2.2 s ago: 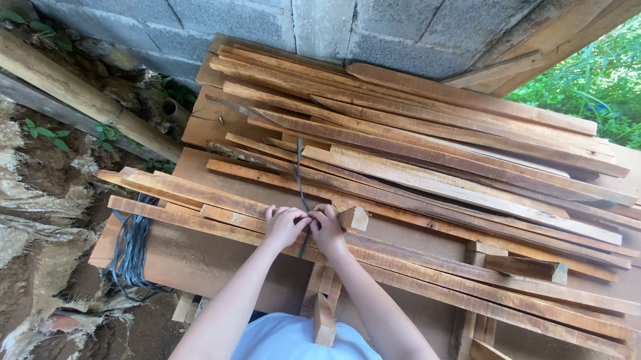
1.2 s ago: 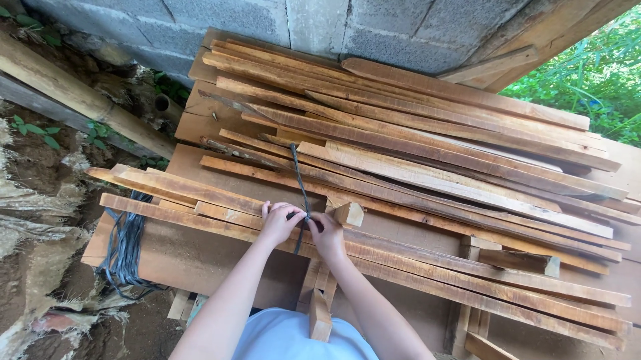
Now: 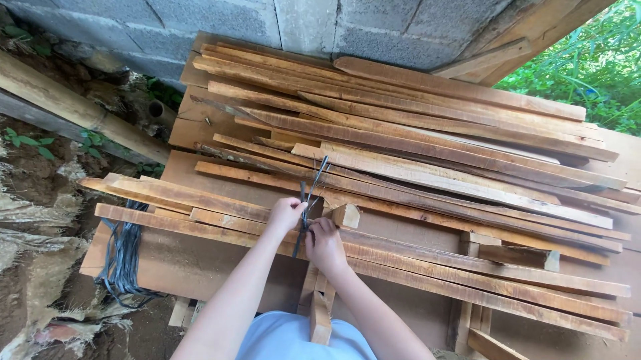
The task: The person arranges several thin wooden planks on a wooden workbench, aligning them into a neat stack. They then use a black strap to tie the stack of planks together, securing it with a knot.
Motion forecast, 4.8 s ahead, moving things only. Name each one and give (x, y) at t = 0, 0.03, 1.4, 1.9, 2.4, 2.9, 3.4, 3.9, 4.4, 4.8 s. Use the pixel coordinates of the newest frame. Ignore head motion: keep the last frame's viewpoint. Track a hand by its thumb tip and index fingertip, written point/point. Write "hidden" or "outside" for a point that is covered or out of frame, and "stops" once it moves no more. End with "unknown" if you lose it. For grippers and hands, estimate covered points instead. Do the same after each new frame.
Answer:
bundle of thin wooden planks: (356, 254) (356, 254) (356, 254) (356, 254) (356, 254) (356, 254) (356, 254) (351, 251) (334, 250) (327, 251)
black tie strap: (304, 213) (305, 213) (308, 207) (307, 212) (308, 203) (306, 205) (305, 207) (294, 222) stops
left hand: (306, 205)/(301, 205) (306, 204)/(303, 205) (306, 198)/(305, 199) (310, 195)/(308, 197) (314, 183)/(314, 190) (303, 205)/(304, 210) (306, 209)/(305, 210) (290, 246)/(275, 219) (221, 259)/(227, 256) (124, 277)/(127, 272)
right hand: (308, 232)/(309, 233) (308, 232)/(309, 233) (303, 236)/(307, 235) (300, 240)/(304, 241) (305, 201)/(305, 200) (305, 188)/(300, 192) (306, 183)/(308, 178) (290, 261)/(302, 225) (267, 231)/(272, 207) (146, 272)/(153, 257)

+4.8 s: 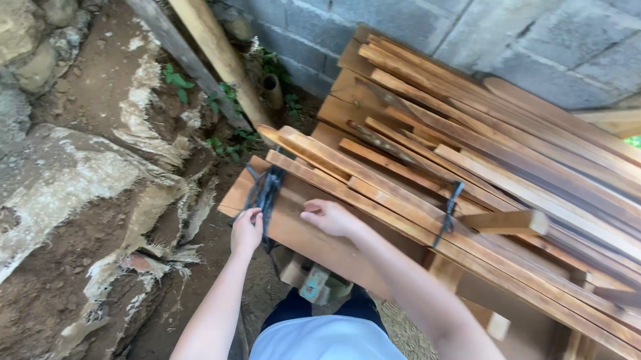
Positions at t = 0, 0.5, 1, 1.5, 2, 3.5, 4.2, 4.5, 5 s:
bundle of thin wooden planks: (479, 252) (479, 252) (479, 252) (479, 252) (470, 268) (454, 264) (452, 271) (453, 271) (465, 275)
black tie strap: hidden hidden (278, 203) (428, 228) (560, 310) (576, 317) (569, 318) (570, 318) (544, 308)
left hand: (260, 216)/(261, 213) (255, 209)/(256, 205) (264, 210)/(268, 206) (416, 240)/(419, 236) (552, 326)/(545, 292) (518, 333)/(543, 291) (517, 335)/(537, 293) (522, 336)/(541, 294) (550, 299)/(549, 312)
right hand: (305, 217)/(305, 207) (256, 202)/(254, 195) (268, 201)/(277, 174) (437, 243)/(430, 235) (559, 314)/(560, 315) (570, 326)/(574, 325) (556, 329)/(572, 320) (562, 330)/(571, 323) (564, 350)/(565, 339)

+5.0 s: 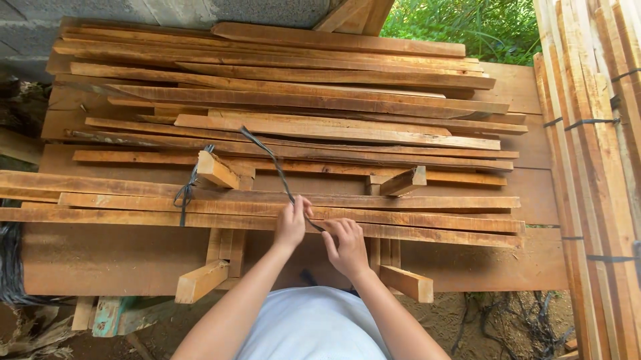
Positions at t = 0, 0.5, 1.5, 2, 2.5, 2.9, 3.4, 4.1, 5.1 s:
black tie strap: (298, 208) (302, 244) (320, 186) (326, 185) (322, 186) (321, 179) (326, 190) (322, 173) (350, 180)
left hand: (300, 197)/(313, 207) (317, 283)/(308, 290) (328, 193)/(317, 202) (334, 163)/(337, 172) (320, 151)/(328, 155) (326, 198)/(311, 203) (334, 158)/(335, 174) (329, 177)/(312, 171) (350, 185)/(346, 196)
right hand: (324, 234)/(323, 224) (306, 251)/(303, 250) (323, 231)/(318, 232) (325, 255)/(320, 253) (330, 249)/(326, 247) (327, 250)/(320, 253) (318, 265)/(322, 271) (329, 256)/(327, 252) (338, 250)/(331, 251)

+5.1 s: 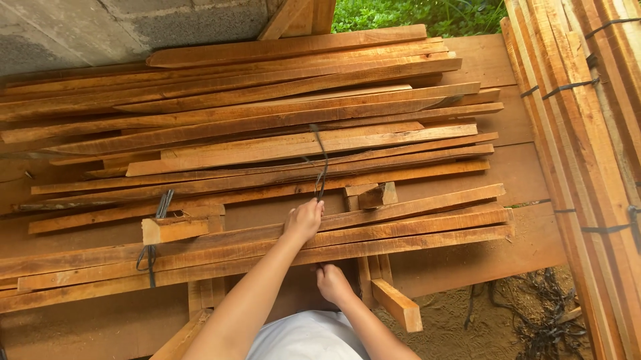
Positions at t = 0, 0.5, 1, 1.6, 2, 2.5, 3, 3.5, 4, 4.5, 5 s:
black tie strap: (319, 195) (314, 267) (306, 216) (317, 225) (309, 214) (303, 212) (306, 206) (309, 201) (312, 196) (305, 201) (308, 203)
left hand: (319, 202)/(319, 213) (312, 215)/(311, 217) (313, 217)/(313, 218) (308, 214)/(311, 215) (315, 216)/(309, 227) (303, 214)/(308, 225) (304, 211)/(309, 213) (300, 201)/(310, 205) (311, 192)/(307, 204) (306, 194)/(307, 203) (306, 205)/(306, 204)
right hand: (320, 271)/(314, 272) (329, 306)/(325, 310) (339, 267)/(332, 280) (311, 193)/(304, 200) (336, 174)/(316, 182) (309, 227)/(312, 220) (314, 212)/(310, 213) (313, 203)/(309, 206) (305, 210)/(301, 210) (307, 202)/(304, 213) (306, 208)/(311, 205)

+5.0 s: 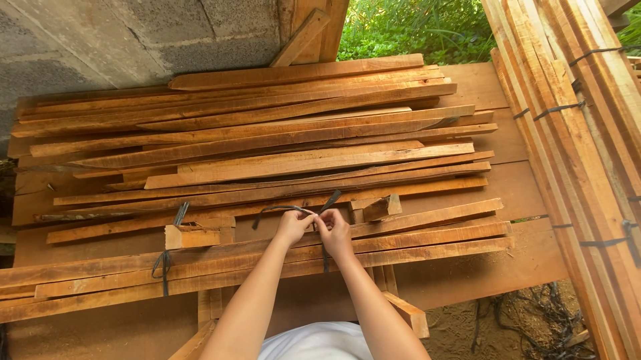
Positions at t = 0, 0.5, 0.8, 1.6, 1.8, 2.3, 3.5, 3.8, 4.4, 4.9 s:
black tie strap: (317, 215) (316, 218) (316, 220) (316, 223) (314, 222) (314, 216) (318, 235) (315, 231) (317, 227) (318, 225)
left hand: (315, 218)/(315, 216) (317, 215)/(316, 217) (317, 214)/(315, 217) (318, 215)/(316, 217) (317, 213)/(316, 216) (312, 207)/(317, 212) (318, 233)/(321, 232) (317, 223)/(319, 228) (317, 215)/(322, 224) (318, 217)/(312, 223)
right hand: (317, 220)/(321, 217) (321, 227)/(317, 226) (322, 228)/(319, 223) (321, 230)/(316, 228) (319, 225)/(318, 222) (317, 224)/(314, 229) (314, 247)/(317, 249) (314, 249)/(317, 246) (315, 249)/(317, 248) (320, 236)/(318, 244)

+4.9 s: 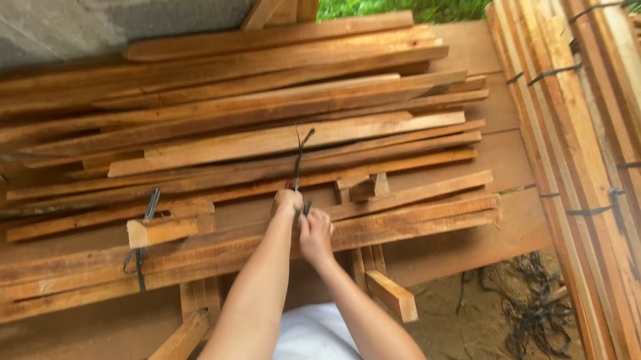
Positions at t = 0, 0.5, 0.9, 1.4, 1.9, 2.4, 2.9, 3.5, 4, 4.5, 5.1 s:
left hand: (299, 197)/(294, 204) (300, 191)/(304, 200) (306, 217)/(305, 212) (302, 192)/(308, 199) (299, 193)/(304, 199) (295, 188)/(301, 194) (303, 180)/(308, 189) (296, 183)/(303, 188) (304, 200)/(306, 205) (297, 197)/(302, 205) (307, 221)/(306, 214)
right hand: (301, 217)/(300, 225) (295, 234)/(298, 234) (293, 233)/(298, 232) (295, 230)/(300, 231) (296, 225)/(301, 228) (295, 231)/(300, 231) (296, 230)/(301, 231) (299, 229)/(302, 228) (308, 211)/(305, 222) (301, 232)/(304, 237) (300, 234)/(305, 236)

